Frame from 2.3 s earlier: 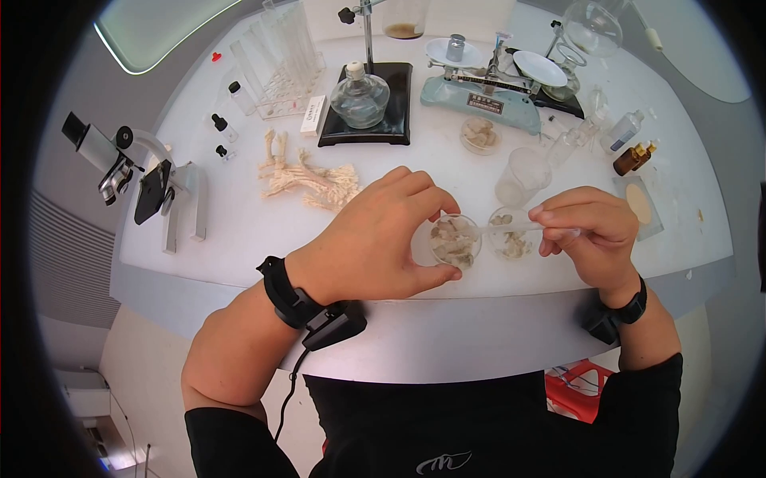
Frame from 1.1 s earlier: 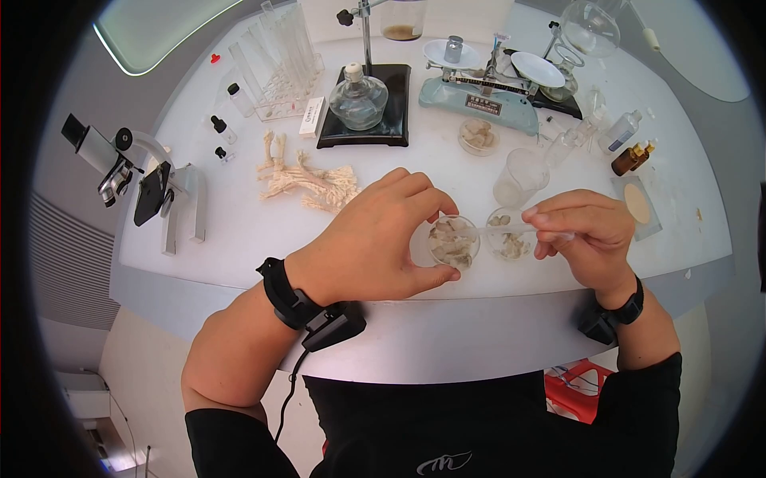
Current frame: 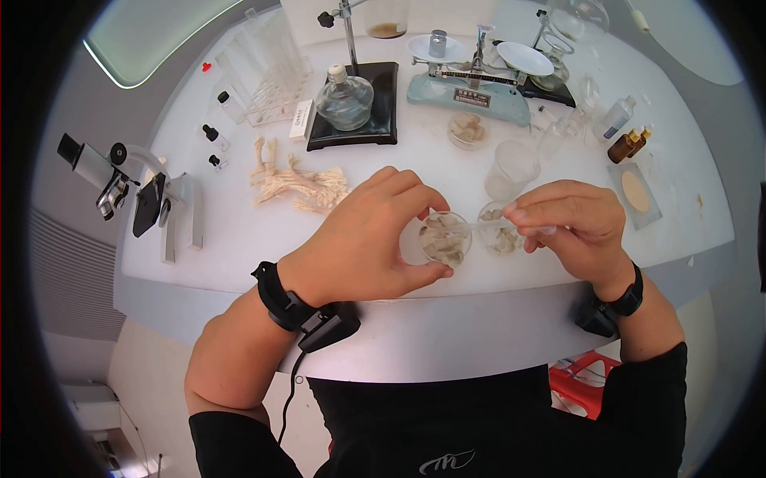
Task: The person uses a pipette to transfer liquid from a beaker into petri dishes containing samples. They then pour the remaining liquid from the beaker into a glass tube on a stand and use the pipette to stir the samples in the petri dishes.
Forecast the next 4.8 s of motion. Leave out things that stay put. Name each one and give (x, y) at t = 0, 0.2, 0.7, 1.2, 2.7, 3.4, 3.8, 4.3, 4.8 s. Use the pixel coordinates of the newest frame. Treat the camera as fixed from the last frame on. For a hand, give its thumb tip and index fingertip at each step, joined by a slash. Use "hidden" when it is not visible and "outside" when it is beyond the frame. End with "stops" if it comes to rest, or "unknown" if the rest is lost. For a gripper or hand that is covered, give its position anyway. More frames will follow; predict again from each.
clear plastic pipette: (505, 226) (505, 222) (506, 218) (506, 218) (537, 189) (576, 141) (574, 149) (576, 153) (540, 215)
right hand: (529, 225)/(513, 216) (525, 228)/(513, 215) (522, 224)/(515, 206) (523, 225)/(515, 205) (569, 179)/(551, 163) (612, 132)/(597, 124) (604, 141)/(592, 130) (616, 141)/(603, 133) (575, 194)/(555, 192)

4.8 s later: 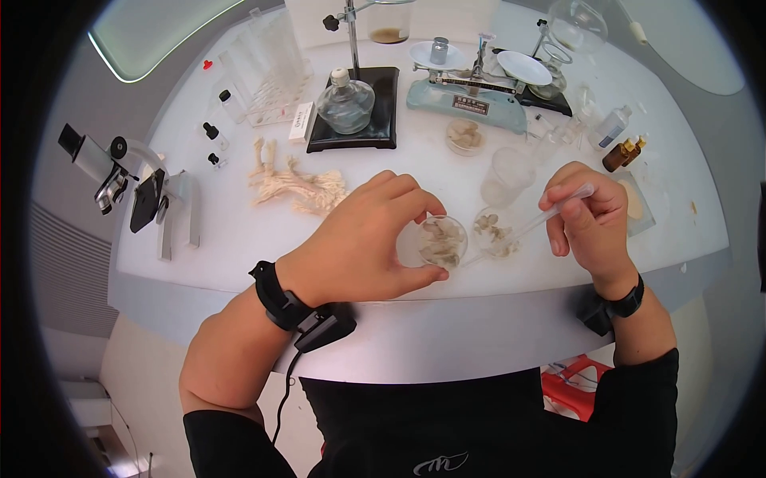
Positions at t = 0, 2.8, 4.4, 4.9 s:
clear plastic pipette: (535, 221) (513, 232) (517, 224) (517, 224)
right hand: (569, 201)/(550, 199) (532, 229)/(522, 219) (532, 225)/(522, 206) (533, 227)/(522, 206)

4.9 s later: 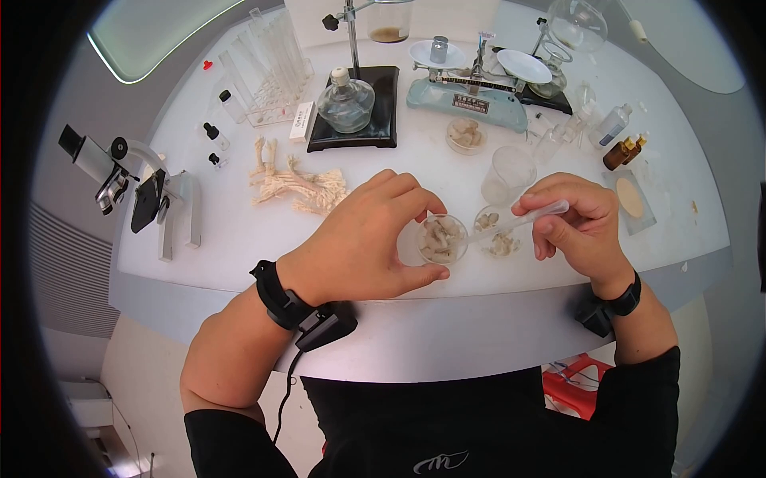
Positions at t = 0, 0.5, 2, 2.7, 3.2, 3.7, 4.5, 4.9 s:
clear plastic pipette: (518, 222) (519, 222) (559, 138) (517, 169) (518, 175) (515, 191) (579, 134) (605, 121)
right hand: (534, 225)/(523, 204) (534, 228)/(523, 205) (613, 140)/(600, 138) (576, 187)/(562, 174) (573, 188)/(564, 171) (568, 192)/(560, 178) (619, 132)/(615, 123) (649, 120)/(642, 121)

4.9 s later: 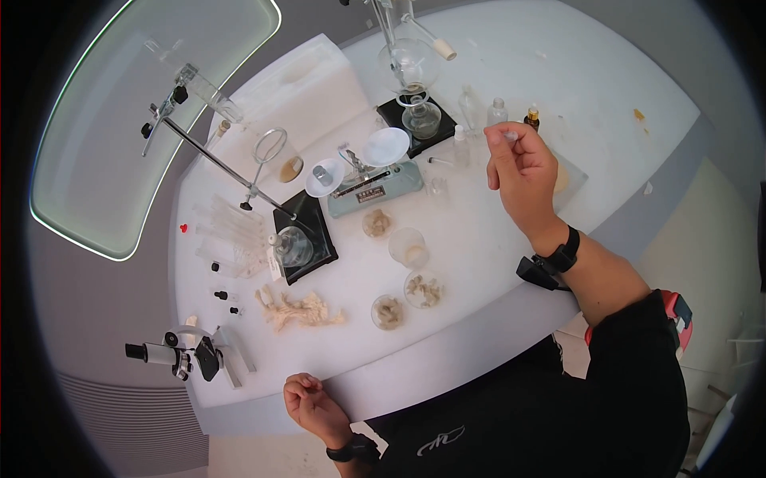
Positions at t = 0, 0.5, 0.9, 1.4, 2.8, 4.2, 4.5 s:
clear plastic pipette: (476, 136) (472, 144) (458, 156) (429, 160) stops
right hand: (490, 136)/(487, 138) (483, 141)/(481, 143) (464, 161)/(464, 143) (461, 165)/(449, 141) (466, 201)/(450, 190) (467, 193)/(465, 196) (464, 201)/(460, 203)

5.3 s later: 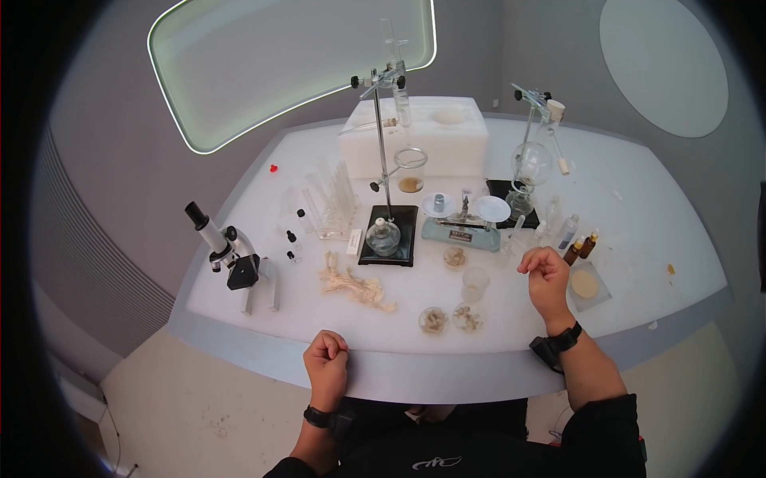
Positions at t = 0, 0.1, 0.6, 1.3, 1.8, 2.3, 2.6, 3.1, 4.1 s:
right hand: (533, 269)/(531, 268) (532, 268)/(530, 268) (526, 266)/(528, 269) (528, 263)/(529, 269) (524, 268)/(525, 274) (523, 269)/(523, 276) (523, 267)/(524, 274) (524, 267)/(525, 273) (510, 298)/(498, 302)

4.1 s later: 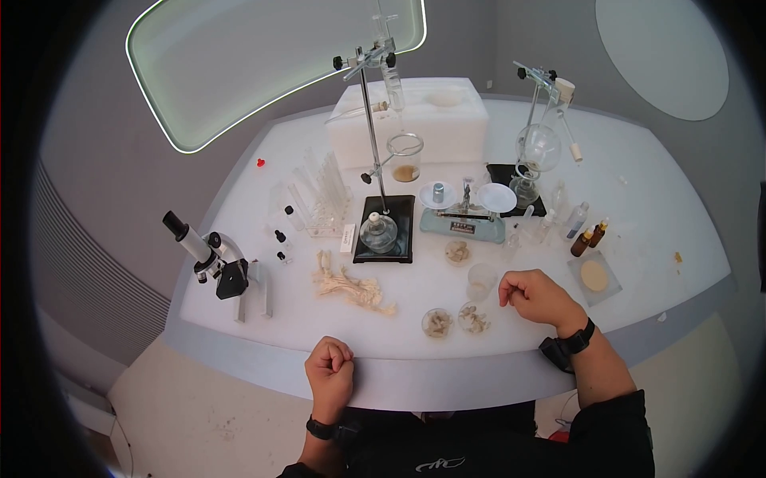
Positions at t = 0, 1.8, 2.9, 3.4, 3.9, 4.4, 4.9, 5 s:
left hand: (346, 363)/(335, 369) (347, 364)/(335, 368) (346, 362)/(337, 365) (352, 256)/(343, 238) (372, 252)/(359, 228) (360, 249)/(351, 231) stops
right hand: (519, 296)/(506, 300) (518, 296)/(506, 300) (518, 296)/(506, 300) (525, 281)/(512, 288) (436, 120)/(437, 103) (388, 101)/(400, 88) (399, 99)/(408, 86) (404, 98)/(412, 85)

